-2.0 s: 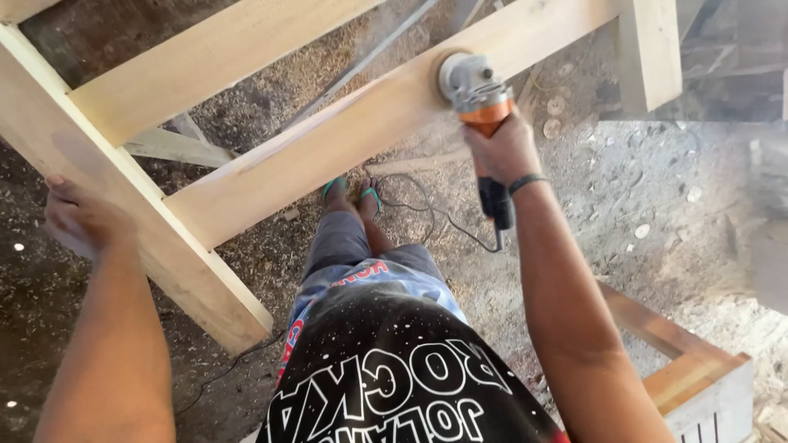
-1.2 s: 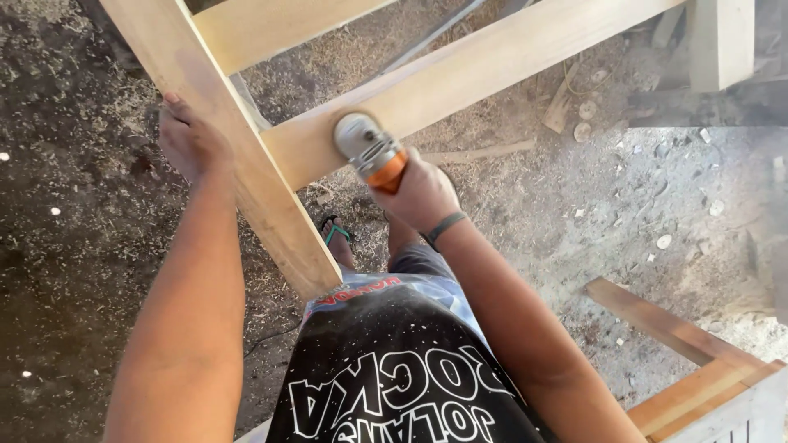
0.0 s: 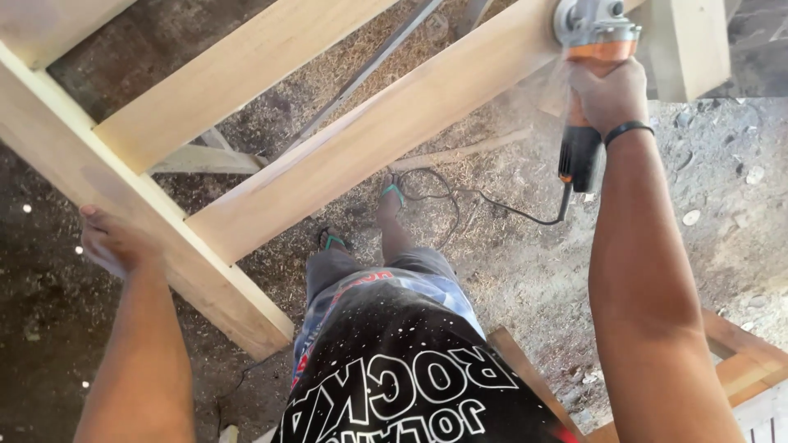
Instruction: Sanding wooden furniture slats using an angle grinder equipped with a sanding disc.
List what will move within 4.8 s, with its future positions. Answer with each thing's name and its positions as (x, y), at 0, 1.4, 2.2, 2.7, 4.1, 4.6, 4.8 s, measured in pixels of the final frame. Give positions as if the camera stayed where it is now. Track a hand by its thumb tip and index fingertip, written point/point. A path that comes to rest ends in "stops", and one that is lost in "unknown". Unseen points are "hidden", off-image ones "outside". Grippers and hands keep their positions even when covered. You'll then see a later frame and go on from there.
orange and silver angle grinder: (597, 59) (149, 144) (188, 186) (281, 131) (337, 81) (229, 137) (166, 157)
left hand: (77, 211)/(95, 208) (236, 202)/(171, 180) (267, 223)/(221, 201) (359, 181)/(332, 149) (385, 155)/(360, 119) (306, 196)/(263, 170) (253, 201)/(205, 174)
right hand: (570, 64)/(582, 59) (154, 176)/(193, 145) (184, 214)/(214, 179) (272, 160)/(303, 126) (316, 106)/(340, 71) (219, 164)/(247, 131) (169, 185)/(201, 149)

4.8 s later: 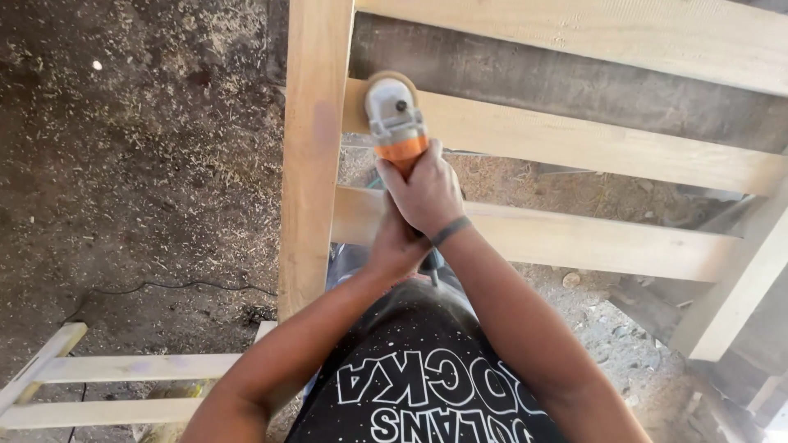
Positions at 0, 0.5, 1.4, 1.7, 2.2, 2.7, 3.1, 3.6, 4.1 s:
orange and silver angle grinder: (400, 144) (435, 154) (531, 175) (562, 177) (625, 189) (662, 196) (567, 178) (498, 172) (666, 211)
left hand: (446, 231)/(413, 176) (488, 230)/(467, 192) (565, 257)/(564, 228) (582, 264)/(579, 236) (632, 273)/(630, 245) (634, 277)/(626, 226) (570, 260)/(556, 210) (527, 255)/(515, 222) (452, 65)/(414, 44)
right hand: (383, 163)/(422, 155) (417, 173)/(455, 159) (509, 189)/(545, 185) (543, 190)/(577, 187) (603, 197)/(635, 194) (639, 192)/(655, 193) (544, 184)/(571, 183) (485, 190)/(519, 178) (645, 216)/(667, 213)

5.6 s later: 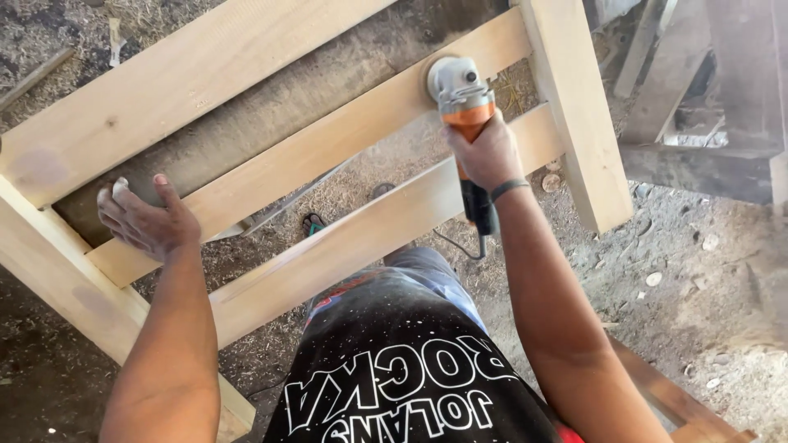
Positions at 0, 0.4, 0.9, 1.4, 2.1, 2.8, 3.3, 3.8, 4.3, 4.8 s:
orange and silver angle grinder: (468, 118) (387, 146) (517, 59) (412, 118) (491, 81) (92, 162) (5, 176) (49, 219) (145, 177) (286, 97)
left hand: (158, 173)/(121, 182) (158, 175)/(123, 182) (158, 173)/(123, 183) (159, 175)/(124, 183) (151, 175)/(122, 181) (166, 207)/(83, 185) (86, 226)/(25, 206) (120, 261)/(56, 242) (216, 217)/(162, 201) (333, 162)/(273, 126)
right hand: (449, 130)/(472, 117) (378, 170)/(403, 143) (493, 72)/(503, 75) (400, 135)/(427, 116) (469, 100)/(487, 91) (100, 181)/(142, 146) (13, 200)/(60, 169) (55, 241)/(93, 208) (140, 204)/(172, 171) (275, 116)/(315, 92)

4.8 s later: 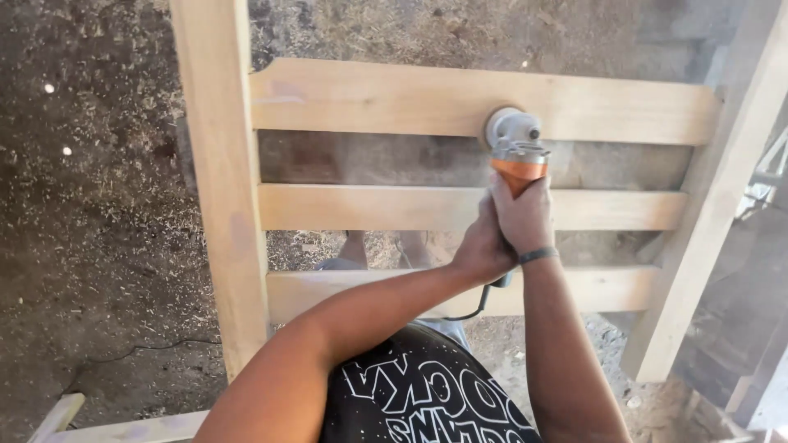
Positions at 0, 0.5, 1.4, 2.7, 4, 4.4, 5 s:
orange and silver angle grinder: (518, 169) (504, 163) (436, 150) (324, 121) (382, 121) (499, 131) (673, 138)
left hand: (535, 243)/(495, 184) (518, 240)/(484, 180) (482, 225)/(449, 187) (390, 184)/(346, 151) (437, 189)/(400, 149) (542, 206)/(503, 166) (702, 215)/(665, 164)
right hand: (495, 175)/(529, 172) (480, 173)/(510, 164) (417, 167)/(453, 155) (306, 139)/(349, 118) (367, 135)/(402, 120) (476, 149)/(508, 142) (642, 149)/(663, 150)

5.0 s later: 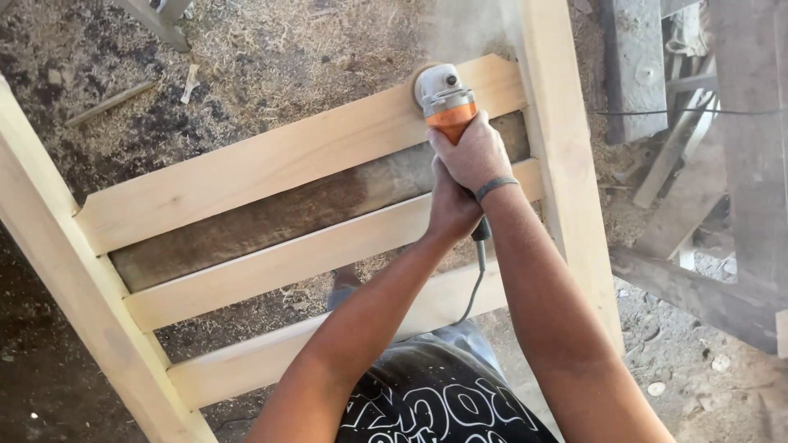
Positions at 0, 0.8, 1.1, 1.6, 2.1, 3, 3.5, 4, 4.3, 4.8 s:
orange and silver angle grinder: (452, 117) (508, 131) (455, 143) (334, 173) (377, 165) (496, 136) (383, 171) (451, 156) (424, 162) (230, 229)
left hand: (504, 183)/(459, 143) (536, 207)/(493, 155) (486, 213)/(445, 165) (389, 231)/(351, 198) (441, 214)/(415, 191) (518, 212)/(482, 160) (429, 236)/(390, 196) (484, 230)/(452, 189) (458, 235)/(412, 186) (284, 282)/(247, 249)
right hand: (431, 137)/(466, 126) (483, 138)/(516, 136) (434, 155)/(467, 147) (321, 189)/(359, 175) (368, 188)/(396, 168) (473, 139)/(505, 135) (368, 183)/(404, 170) (432, 165)/(461, 164) (406, 172)/(441, 157) (226, 247)/(260, 214)

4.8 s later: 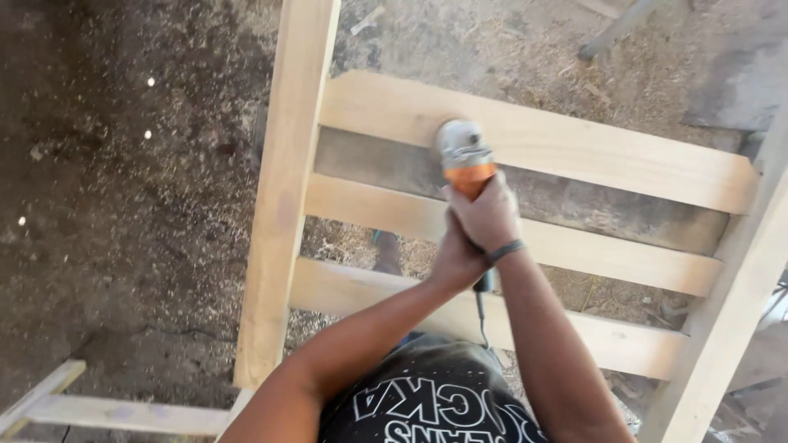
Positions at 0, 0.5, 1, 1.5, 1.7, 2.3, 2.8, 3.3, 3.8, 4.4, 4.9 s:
orange and silver angle grinder: (469, 175) (495, 272) outside outside outside outside outside outside outside outside (767, 358)
black power cord: (484, 335) (467, 365) (449, 397) (419, 396) (416, 379) (450, 393) outside outside outside (724, 426) outside
left hand: (508, 248)/(474, 200) (498, 367)/(485, 293) (469, 396)/(473, 390) (414, 351)/(416, 351) (418, 344)/(415, 342) (423, 356)/(414, 367) (474, 435)/(487, 435) outside outside outside outside
right hand: (450, 187)/(488, 176) (473, 289)/(502, 262) outside outside outside outside outside outside outside/(787, 359) (767, 193)/(756, 188) (762, 379)/(759, 351)

